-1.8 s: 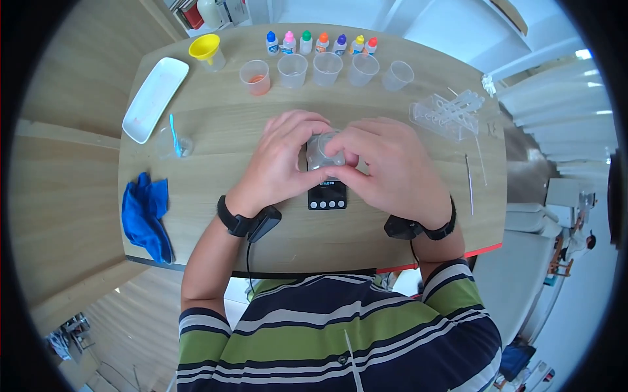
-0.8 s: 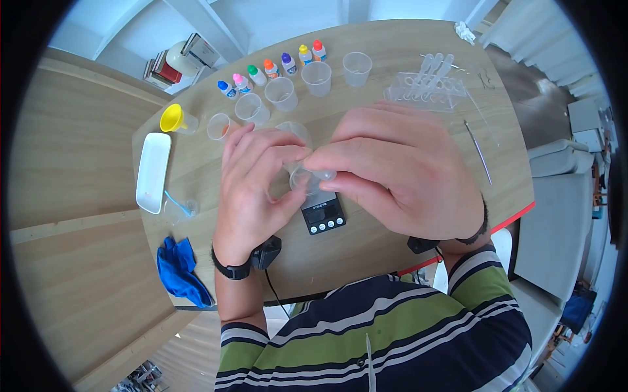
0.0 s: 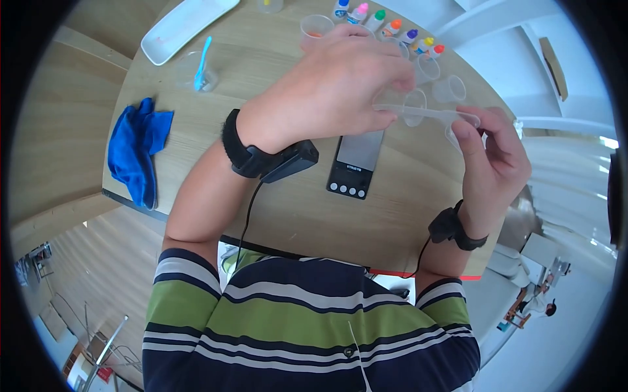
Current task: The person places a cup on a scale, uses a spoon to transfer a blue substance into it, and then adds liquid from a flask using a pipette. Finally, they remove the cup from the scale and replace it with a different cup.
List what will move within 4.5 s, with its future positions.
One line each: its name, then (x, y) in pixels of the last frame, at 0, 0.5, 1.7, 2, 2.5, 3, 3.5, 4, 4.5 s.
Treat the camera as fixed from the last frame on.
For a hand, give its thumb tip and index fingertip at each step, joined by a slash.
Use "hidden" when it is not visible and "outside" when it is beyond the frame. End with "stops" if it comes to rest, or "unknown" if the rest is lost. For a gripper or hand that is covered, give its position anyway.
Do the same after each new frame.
clear conical flask: (394, 108) (369, 107) (396, 113) (395, 110) (394, 107) (391, 103) (401, 105) (406, 108) (405, 109)
clear plastic pipette: (424, 113) (404, 109) (433, 110) (432, 110) (427, 110) (425, 107) (460, 118) (487, 131) (478, 131)
left hand: (385, 110)/(401, 87) (370, 113)/(380, 85) (405, 127)/(411, 98) (404, 123)/(411, 93) (409, 122)/(412, 89) (409, 119)/(410, 88) (399, 115)/(407, 93) (408, 122)/(421, 101) (405, 122)/(416, 99)
right hand: (448, 120)/(458, 109) (431, 112)/(440, 104) (452, 103)/(456, 97) (453, 102)/(455, 96) (448, 101)/(452, 95) (446, 97)/(452, 90) (472, 124)/(482, 114) (485, 145)/(507, 133) (477, 142)/(495, 132)

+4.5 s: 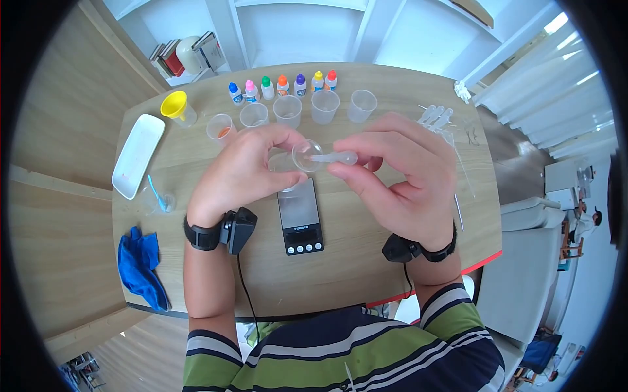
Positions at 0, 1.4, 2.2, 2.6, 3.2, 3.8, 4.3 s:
clear plastic pipette: (329, 158) (319, 148) (320, 149) (315, 152) (312, 154) (314, 151) (319, 145)
left hand: (301, 176)/(303, 149) (308, 174)/(308, 147) (311, 172)/(311, 144) (310, 173)/(311, 148) (311, 174)/(312, 149) (307, 170)/(308, 144) (302, 167)/(306, 133)
right hand: (341, 165)/(343, 147) (341, 127)/(344, 118) (337, 124)/(343, 124) (325, 131)/(331, 127) (317, 141)/(326, 133) (324, 133)/(328, 126) (338, 114)/(340, 109)

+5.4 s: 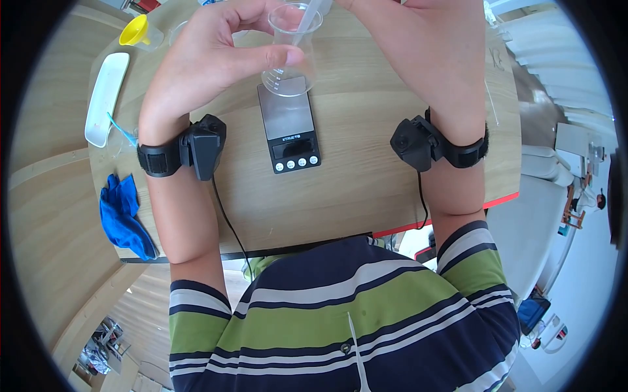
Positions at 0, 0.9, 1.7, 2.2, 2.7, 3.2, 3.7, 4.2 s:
clear plastic pipette: (309, 17) (308, 22) (307, 24) (306, 25) (304, 24) (304, 9) outside outside
left hand: (287, 58)/(289, 20) (286, 61)/(284, 33) (286, 62)/(286, 31) (286, 61)/(288, 24) (284, 58)/(285, 24) (296, 59)/(302, 26) stops
right hand: outside outside/(326, 1) (309, 0)/(326, 2) (305, 3)/(332, 5) outside/(340, 9) outside outside outside

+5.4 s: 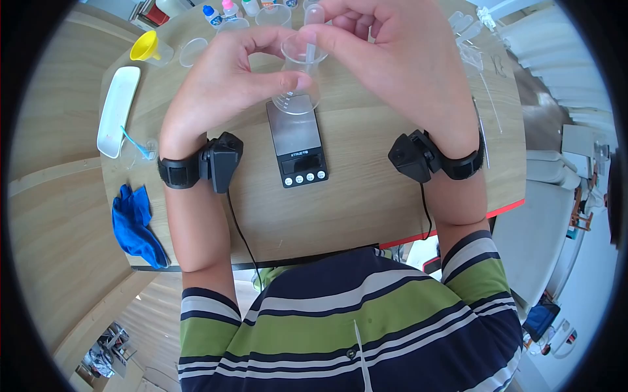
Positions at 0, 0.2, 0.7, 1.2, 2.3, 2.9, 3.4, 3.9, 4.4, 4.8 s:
right hand: (311, 36)/(322, 27) (316, 33)/(328, 28) (325, 30)/(325, 25) (320, 31)/(325, 29) (321, 35)/(322, 27) (322, 34)/(323, 27) (310, 34)/(314, 30) (318, 34)/(317, 28) stops

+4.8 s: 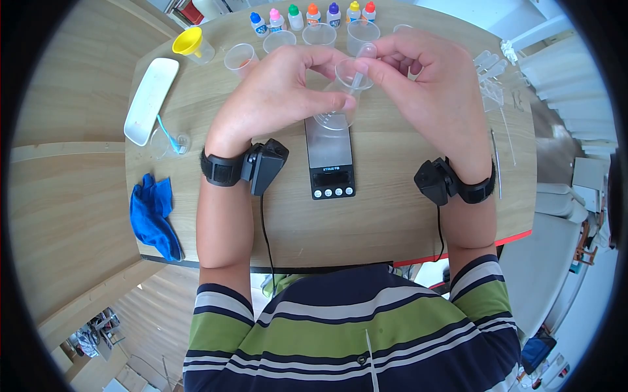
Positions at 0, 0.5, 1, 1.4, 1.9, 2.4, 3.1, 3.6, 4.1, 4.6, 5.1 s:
clear plastic pipette: (358, 78) (357, 78) (356, 80) (355, 80) (359, 68) (385, 49) (398, 44) (399, 43) (400, 46) (362, 71) (357, 73)
right hand: (370, 64)/(366, 56) (367, 63)/(365, 54) (361, 71)/(364, 58) (361, 73)/(364, 60) (374, 54)/(377, 42) (409, 35)/(411, 26) (430, 24)/(425, 15) (432, 22)/(426, 17) (436, 20)/(429, 18) (370, 63)/(371, 55) (369, 59)/(368, 56)

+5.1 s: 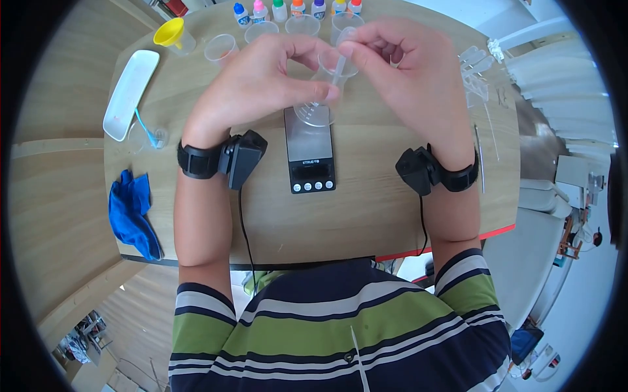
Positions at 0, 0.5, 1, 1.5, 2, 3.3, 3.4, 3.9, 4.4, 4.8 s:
clear plastic pipette: (341, 63) (338, 63) (329, 59) (332, 67) (341, 69) (355, 63) (353, 63) (346, 62) (339, 63) (339, 60)
right hand: (353, 49)/(353, 46) (352, 49)/(351, 47) (348, 46)/(350, 40) (335, 53)/(344, 48) (339, 52)/(355, 55) (359, 42)/(370, 46) (357, 43)/(368, 47) (349, 51)/(370, 56) (342, 54)/(355, 46) (343, 57)/(355, 45)

